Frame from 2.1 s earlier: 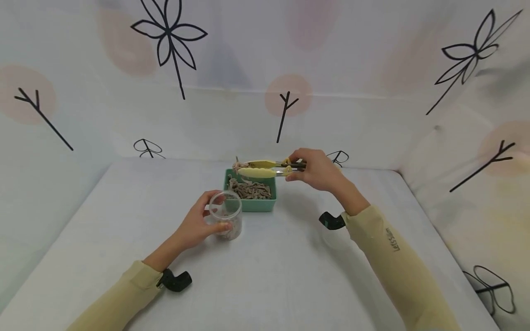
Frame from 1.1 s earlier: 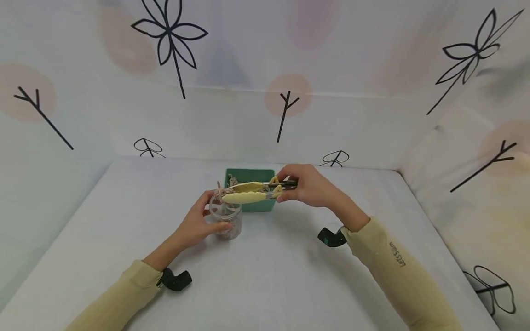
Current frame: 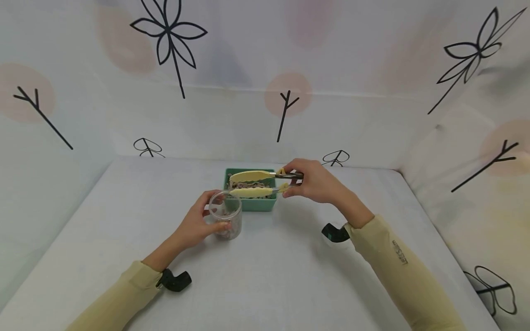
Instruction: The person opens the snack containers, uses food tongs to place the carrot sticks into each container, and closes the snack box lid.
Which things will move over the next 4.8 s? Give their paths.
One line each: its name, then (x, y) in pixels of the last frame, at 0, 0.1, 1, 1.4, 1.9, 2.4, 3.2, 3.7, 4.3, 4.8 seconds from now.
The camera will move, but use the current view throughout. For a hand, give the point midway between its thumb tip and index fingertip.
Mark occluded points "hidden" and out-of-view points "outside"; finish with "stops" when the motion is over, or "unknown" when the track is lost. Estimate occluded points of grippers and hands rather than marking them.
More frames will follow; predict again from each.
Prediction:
yellow food tongs: (270, 183) (273, 179) (275, 181) (269, 182) (265, 183) (267, 181) (278, 173) (272, 176) (267, 191) (266, 192)
bunch of brownish snack sticks: hidden hidden hidden hidden (232, 185) (233, 182) (243, 170) (234, 173) (227, 193) hidden
right hand: (290, 185) (291, 183) (286, 182) (279, 183) (273, 183) (279, 183) (296, 176) (294, 178) (288, 194) (287, 195)

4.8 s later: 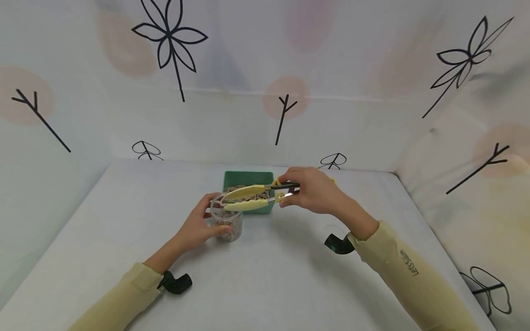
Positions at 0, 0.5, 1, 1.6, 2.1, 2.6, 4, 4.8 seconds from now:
yellow food tongs: (265, 194) (268, 190) (279, 179) (275, 184) (267, 185) (267, 188) (273, 175) (263, 194)
bunch of brownish snack sticks: hidden hidden hidden hidden hidden (234, 190) (238, 173) (225, 197)
right hand: (286, 197) (289, 193) (295, 179) (282, 184) (275, 185) (275, 189) (292, 178) (284, 197)

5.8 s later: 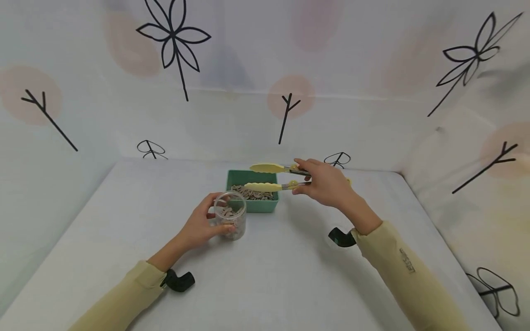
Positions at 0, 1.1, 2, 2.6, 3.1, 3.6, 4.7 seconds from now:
yellow food tongs: (283, 177) (273, 186) (273, 188) (280, 176) (280, 172) (273, 185) (274, 192)
bunch of brownish snack sticks: hidden hidden (242, 190) (247, 176) (244, 171) (232, 186) hidden
right hand: (301, 180) (283, 189) (286, 190) (296, 179) (299, 175) (294, 188) (295, 195)

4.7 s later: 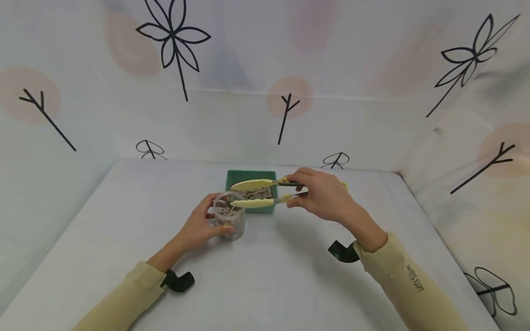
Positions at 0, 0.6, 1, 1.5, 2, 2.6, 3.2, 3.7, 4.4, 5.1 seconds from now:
yellow food tongs: (273, 192) (280, 181) (281, 183) (274, 186) (272, 187) (274, 183) (276, 174) (270, 172) (262, 196) (264, 199)
bunch of brownish snack sticks: hidden hidden hidden hidden (243, 190) (242, 183) (243, 169) (235, 167) (225, 195) (225, 204)
right hand: (294, 195) (297, 182) (293, 187) (288, 191) (286, 189) (290, 185) (293, 179) (290, 178) (283, 201) (284, 203)

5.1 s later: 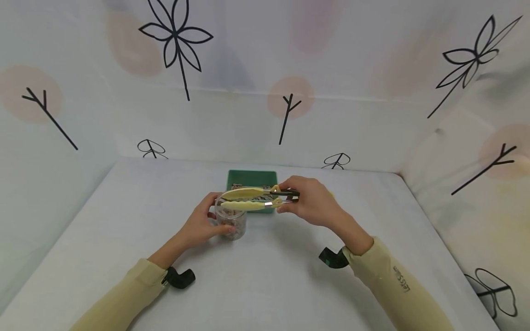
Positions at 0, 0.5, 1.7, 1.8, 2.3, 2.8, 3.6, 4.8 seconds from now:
yellow food tongs: (265, 199) (273, 187) (273, 184) (272, 184) (269, 184) (268, 187) (273, 179) (260, 192)
bunch of brownish snack sticks: hidden hidden hidden hidden hidden hidden (240, 182) (225, 193)
right hand: (285, 203) (293, 193) (283, 184) (283, 184) (280, 184) (277, 187) (287, 180) (280, 194)

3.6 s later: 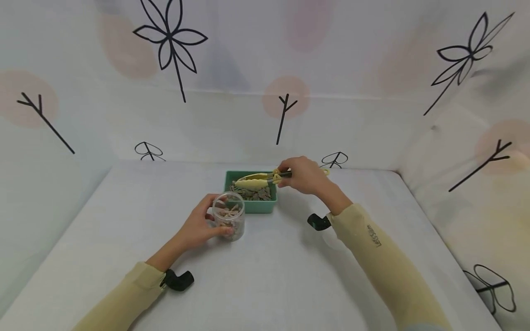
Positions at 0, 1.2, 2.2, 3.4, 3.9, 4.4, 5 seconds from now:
yellow food tongs: (270, 179) (257, 192) (272, 180) (272, 185) (265, 185) (263, 188) (264, 190)
bunch of brownish snack sticks: (238, 183) (222, 194) hidden hidden hidden hidden hidden
right hand: (285, 180) (278, 194) (291, 182) (282, 187) (275, 186) stops

